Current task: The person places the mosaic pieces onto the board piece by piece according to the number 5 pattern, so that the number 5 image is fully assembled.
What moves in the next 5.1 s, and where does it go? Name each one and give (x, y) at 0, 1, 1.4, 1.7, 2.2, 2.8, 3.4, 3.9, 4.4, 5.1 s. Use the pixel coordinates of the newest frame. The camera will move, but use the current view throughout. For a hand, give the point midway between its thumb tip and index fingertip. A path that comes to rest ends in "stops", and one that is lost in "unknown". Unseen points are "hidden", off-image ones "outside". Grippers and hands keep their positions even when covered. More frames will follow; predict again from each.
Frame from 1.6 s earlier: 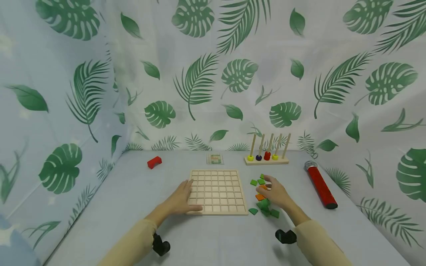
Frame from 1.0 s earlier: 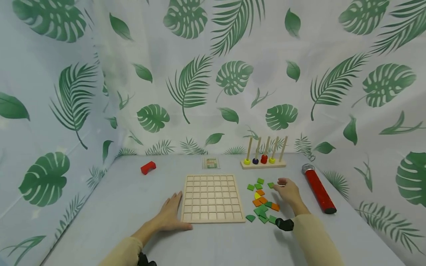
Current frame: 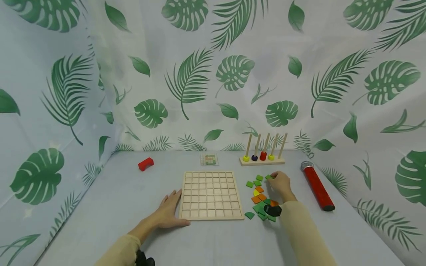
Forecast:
light green square tile: (269, 177) (223, 178) stops
light green square tile: (260, 178) (260, 178) (260, 178) (260, 178) (260, 178) (260, 178) (259, 177) (248, 173) (226, 175) (215, 179)
right hand: (277, 179) (230, 177) (230, 178) (230, 178) (242, 171) (271, 175) (266, 175) (255, 171) (233, 172) (222, 176)

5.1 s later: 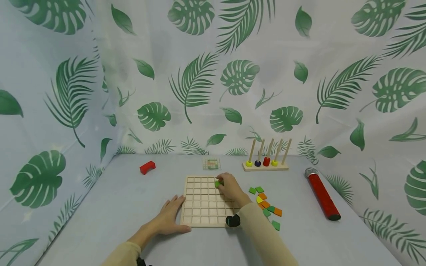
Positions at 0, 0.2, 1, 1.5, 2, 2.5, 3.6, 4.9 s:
light green square tile: (252, 191) (252, 191) (252, 191) (252, 191) (253, 190) (250, 183) (214, 183) (212, 185)
right hand: (225, 181) (225, 182) (240, 178) (257, 185) (260, 191) (258, 184) (222, 182) (224, 182)

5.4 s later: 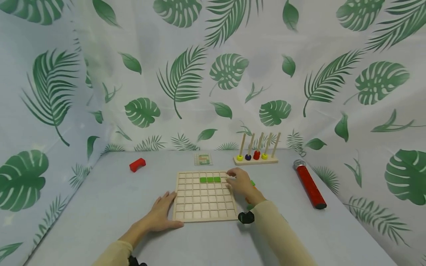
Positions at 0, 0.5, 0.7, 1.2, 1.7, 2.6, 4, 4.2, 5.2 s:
dark green quarter-circle tile: (244, 215) (244, 215) (244, 215) (244, 215) (246, 214) (222, 186) (197, 178) stops
right hand: (234, 176) (247, 186) (249, 193) (247, 216) (249, 215) (227, 186) (201, 177) (202, 176) (220, 173)

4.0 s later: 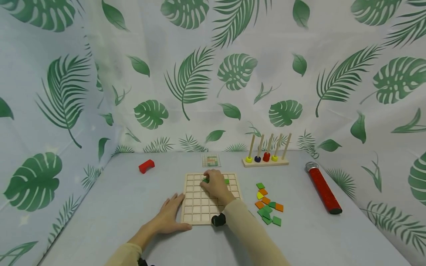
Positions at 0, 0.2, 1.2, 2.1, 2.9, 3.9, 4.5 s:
orange square tile: (263, 191) (263, 191) (263, 191) (263, 191) (263, 189) (244, 185) (210, 188)
right hand: (209, 179) (210, 178) (228, 175) (271, 187) (267, 188) (249, 183) (217, 186)

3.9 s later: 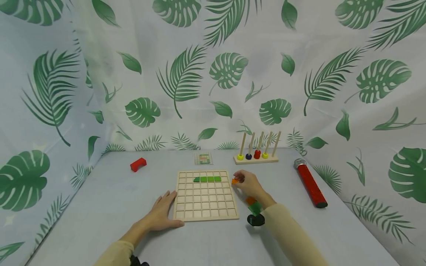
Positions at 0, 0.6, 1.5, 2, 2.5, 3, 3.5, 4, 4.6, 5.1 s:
orange square tile: (236, 182) (202, 185) (196, 185) stops
orange square tile: (269, 203) (269, 203) (269, 203) (269, 203) (269, 203) (269, 203) (270, 203) (269, 198) (243, 189) (219, 189)
right hand: (241, 180) (210, 183) (204, 183) (215, 181) (246, 184) (271, 192) (275, 200) (274, 196) (249, 187) (226, 186)

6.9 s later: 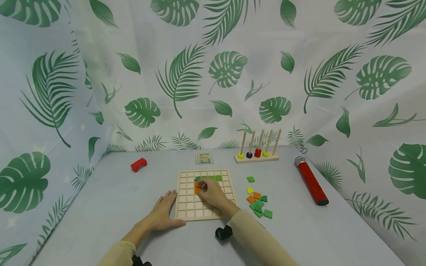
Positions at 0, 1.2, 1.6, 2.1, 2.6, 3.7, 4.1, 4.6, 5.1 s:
orange square tile: (257, 195) (257, 195) (256, 195) (257, 193) (252, 185) (209, 189) (206, 190) stops
right hand: (206, 188) (265, 179) (263, 190) (261, 191) (257, 183) (214, 186) (212, 187) (211, 188) (232, 186)

